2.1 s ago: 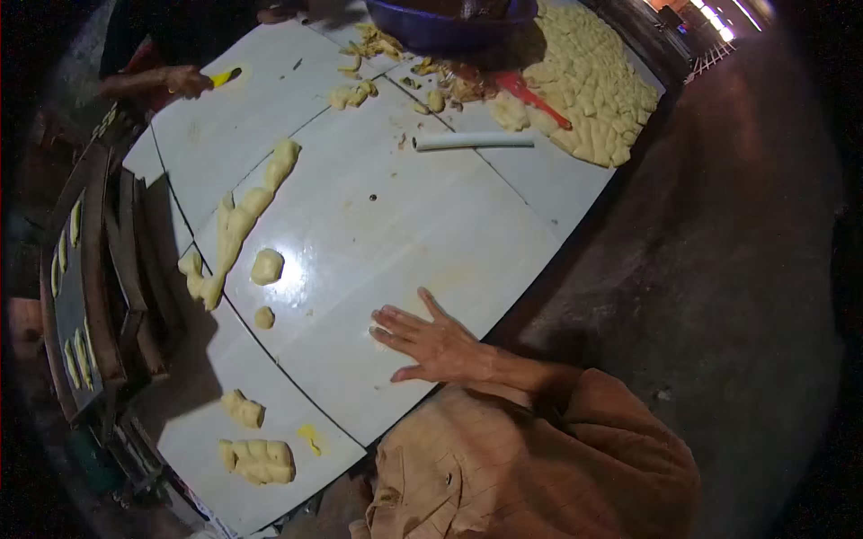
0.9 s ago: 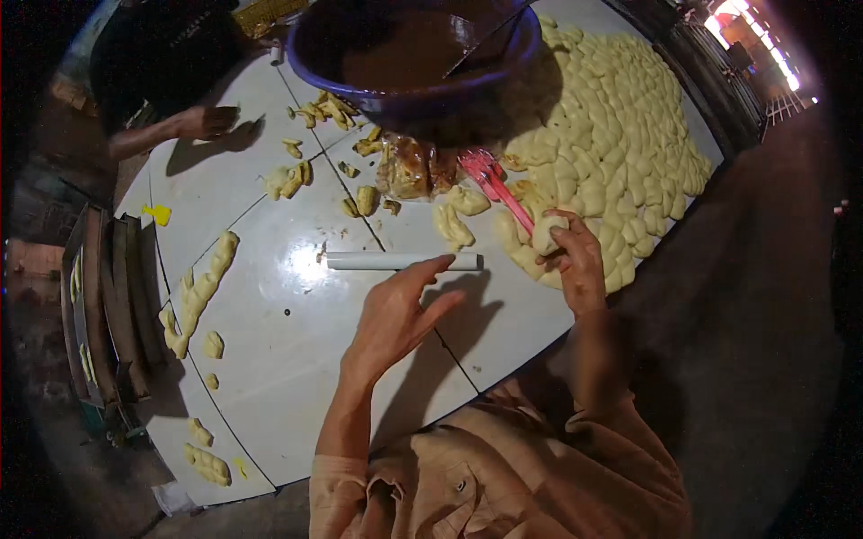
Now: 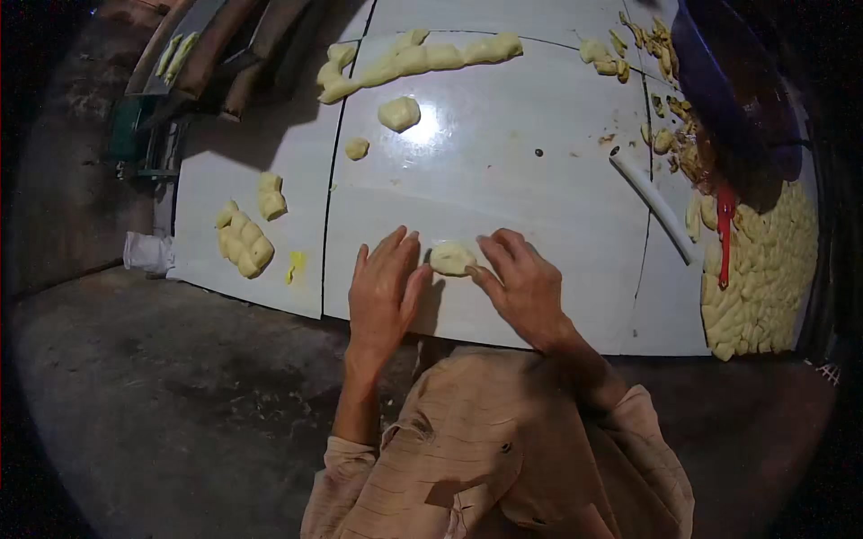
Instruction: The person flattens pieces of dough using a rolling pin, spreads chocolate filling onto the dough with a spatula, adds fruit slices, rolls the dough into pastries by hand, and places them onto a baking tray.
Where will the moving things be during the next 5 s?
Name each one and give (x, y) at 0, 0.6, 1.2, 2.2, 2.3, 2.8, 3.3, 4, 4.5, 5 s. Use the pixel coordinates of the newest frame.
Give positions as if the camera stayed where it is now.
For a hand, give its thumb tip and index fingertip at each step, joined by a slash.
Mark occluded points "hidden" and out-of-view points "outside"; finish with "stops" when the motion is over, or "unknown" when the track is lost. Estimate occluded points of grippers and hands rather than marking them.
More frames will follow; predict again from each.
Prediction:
white pipe rolling pin: (654, 203) (654, 203) (467, 262) (464, 243) (462, 262) (454, 252) (440, 176) (560, 184) stops
pale dough piece: (700, 213) (700, 213) (700, 213) (700, 213) (700, 213) (700, 213) (700, 213) (700, 213) (695, 206) (649, 270)
left hand: (432, 270)/(416, 230) (457, 314)/(448, 255) (436, 293)/(407, 241) (448, 233)/(438, 179) (447, 266)/(437, 213) (439, 257)/(425, 209) (420, 123)/(409, 86) (468, 233)/(472, 184) (613, 256)/(630, 228) (575, 273)/(587, 239)
right hand: (474, 273)/(482, 246) (543, 261)/(555, 222) (520, 277)/(520, 248) (492, 254)/(486, 218) (493, 274)/(491, 239) (488, 265)/(488, 229) (472, 189)/(468, 142) (686, 218)/(701, 210) (700, 213)/(709, 202) (640, 272)/(644, 254)

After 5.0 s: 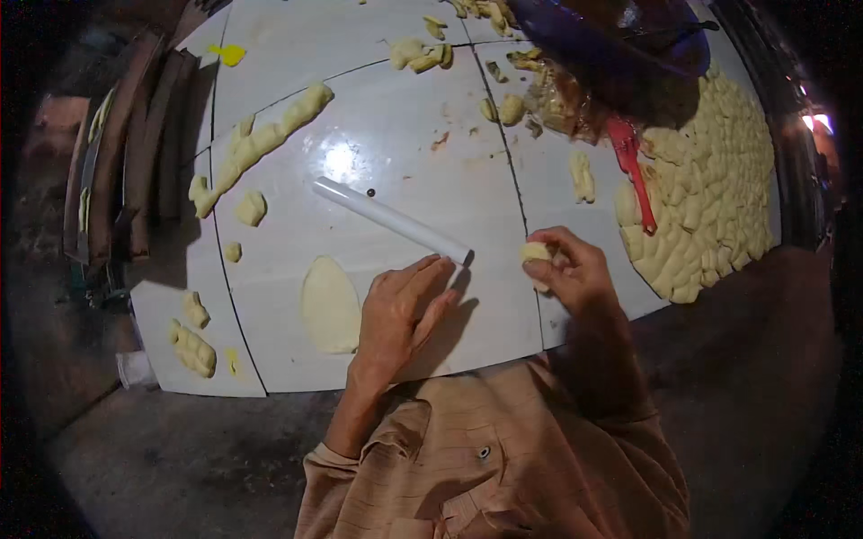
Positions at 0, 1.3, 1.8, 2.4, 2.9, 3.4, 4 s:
white pipe rolling pin: (394, 221) (395, 203) (417, 270) (407, 276) (450, 333) (414, 249) (464, 152)
pale dough piece: (537, 257) (434, 288) (424, 285) stops
left hand: (445, 296)/(442, 259) (444, 339)/(415, 293) (387, 259)/(358, 226) (409, 229)/(366, 170) (444, 349)/(419, 308) (379, 220)/(347, 186) (404, 254)/(379, 211)
right hand: (526, 264)/(528, 240) (443, 229)/(436, 195) (430, 231)/(427, 189) (453, 281)/(443, 240) (474, 328)/(459, 304) (428, 202)/(428, 162) (463, 210)/(464, 164)

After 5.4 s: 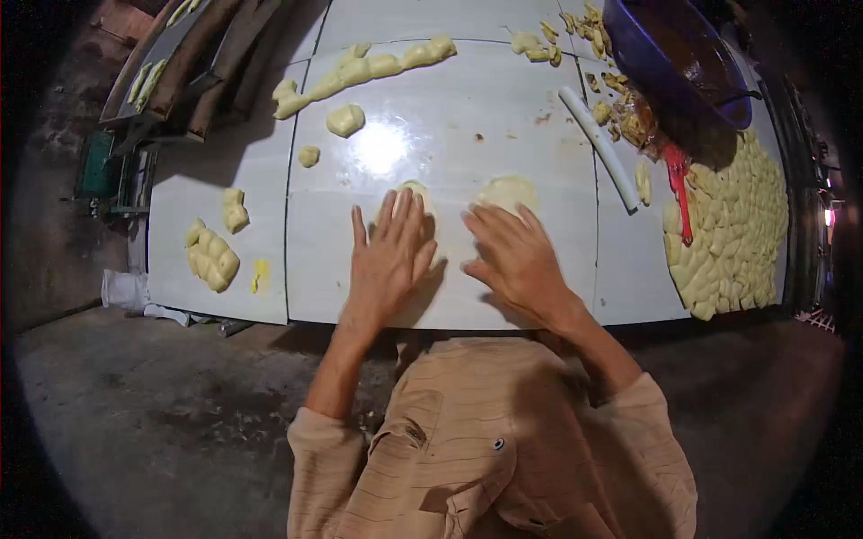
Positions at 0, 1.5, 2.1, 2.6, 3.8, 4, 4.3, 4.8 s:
red spatula: (680, 190) (709, 88) (666, 85) (686, 87) (541, 235) (552, 237) (549, 255) (557, 229)
pale dough piece: (411, 216) (402, 233) stops
left hand: (433, 249)/(417, 202) (348, 285)/(299, 284) unknown
right hand: (461, 273)/(466, 218) (712, 104)/(709, 97) (666, 87)/(658, 87) (686, 87)/(677, 92) (562, 252)/(560, 240) (568, 246)/(568, 235) (564, 255)/(571, 253) (566, 236)/(568, 230)

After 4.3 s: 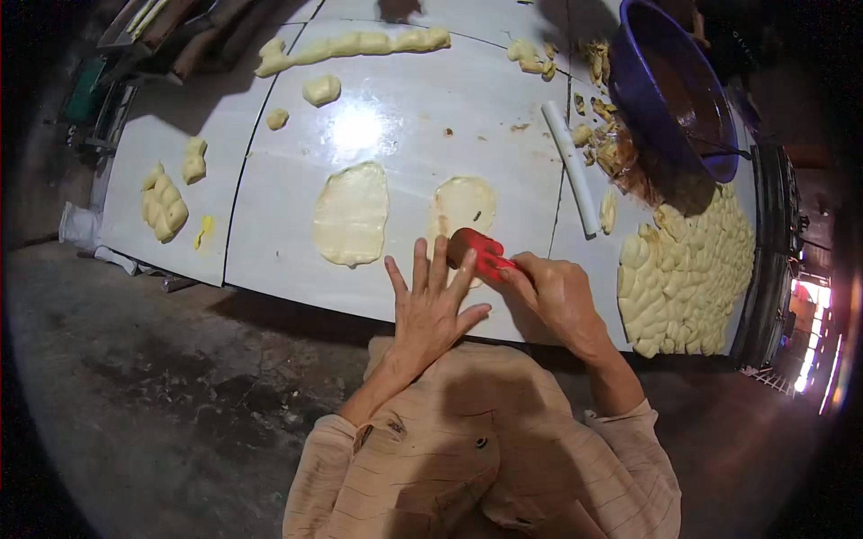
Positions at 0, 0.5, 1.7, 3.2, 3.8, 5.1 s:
red spatula: (496, 264) (507, 240) (646, 123) (401, 248) (412, 254) (691, 183)
left hand: (483, 307)/(468, 251) (465, 307)/(446, 255) (437, 305)/(414, 266) (394, 286)/(365, 224) (373, 290)/(355, 231) (346, 289)/(344, 269)
right hand: (512, 267)/(520, 266) (518, 249)/(522, 244) (660, 128)/(661, 124) (408, 252)/(416, 238) (417, 260)/(427, 246) (697, 191)/(695, 192)

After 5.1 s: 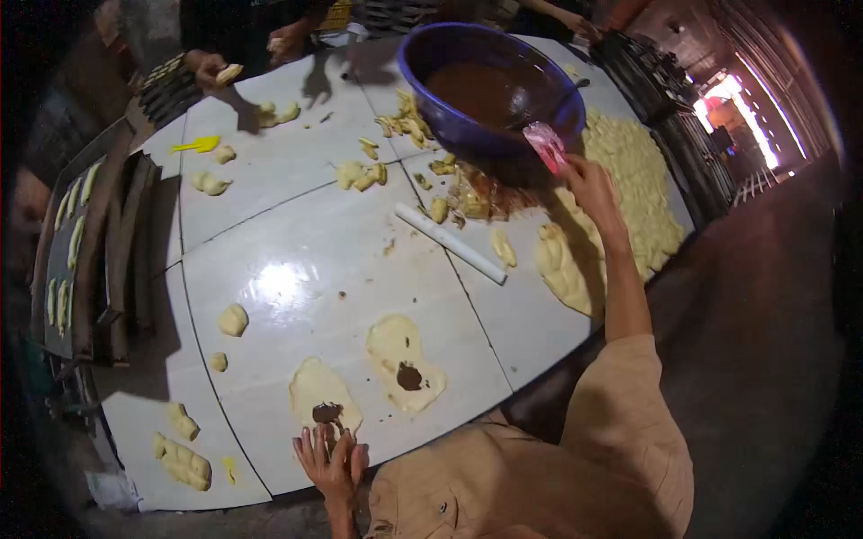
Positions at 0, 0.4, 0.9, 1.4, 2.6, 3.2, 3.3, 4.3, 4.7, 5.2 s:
red spatula: (556, 158) (525, 198) (542, 220) stops
pale dough piece: (405, 364) (405, 364) (405, 364) (405, 364) (405, 364) (403, 362) (402, 358) (402, 356) (399, 353) (395, 346)
left hand: (358, 444)/(345, 431) (359, 442)/(332, 425) (358, 444)/(328, 430) (356, 443)/(329, 428) (407, 423)/(393, 408) (411, 402)/(405, 395) (391, 386)/(386, 380) (395, 381)/(388, 370) (386, 380)/(384, 365) (378, 373)/(375, 359)
right hand: (564, 163)/(564, 162) (512, 190)/(520, 177) (374, 146)/(379, 139) (385, 146)/(383, 137) (427, 371)/(427, 367) (446, 379)/(448, 373) (438, 354)/(437, 349) (429, 362)/(420, 350) (427, 352)/(423, 342) (423, 350)/(415, 334)

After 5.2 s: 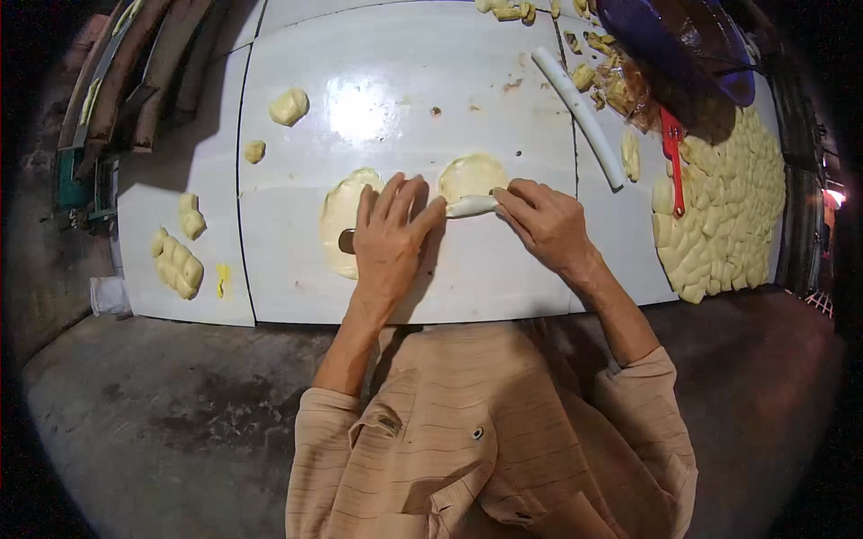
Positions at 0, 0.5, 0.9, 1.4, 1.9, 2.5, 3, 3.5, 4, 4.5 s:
pale dough piece: (472, 197) (472, 201) (470, 189) (472, 179) (467, 167) (471, 167) (499, 206) stops
yellow banana slice: hidden hidden hidden hidden hidden hidden (529, 13) (533, 31) (528, 41) (526, 38)
left hand: (436, 221)/(441, 203) (481, 230)/(459, 151) (441, 209)/(442, 191) (441, 197)/(444, 176) (442, 175)/(444, 153) (449, 177)/(450, 159) (456, 232)/(456, 192) (341, 278)/(331, 257) (325, 283)/(316, 264) (322, 286)/(315, 272)
right hand: (498, 216)/(498, 194) (483, 219)/(487, 155) (500, 203)/(501, 188) (501, 203)/(498, 180) (497, 182)/(488, 155) (497, 182)/(486, 162) (540, 57)/(542, 49) (537, 32)/(540, 22) (554, 38)/(555, 35) (528, 42)/(535, 35)

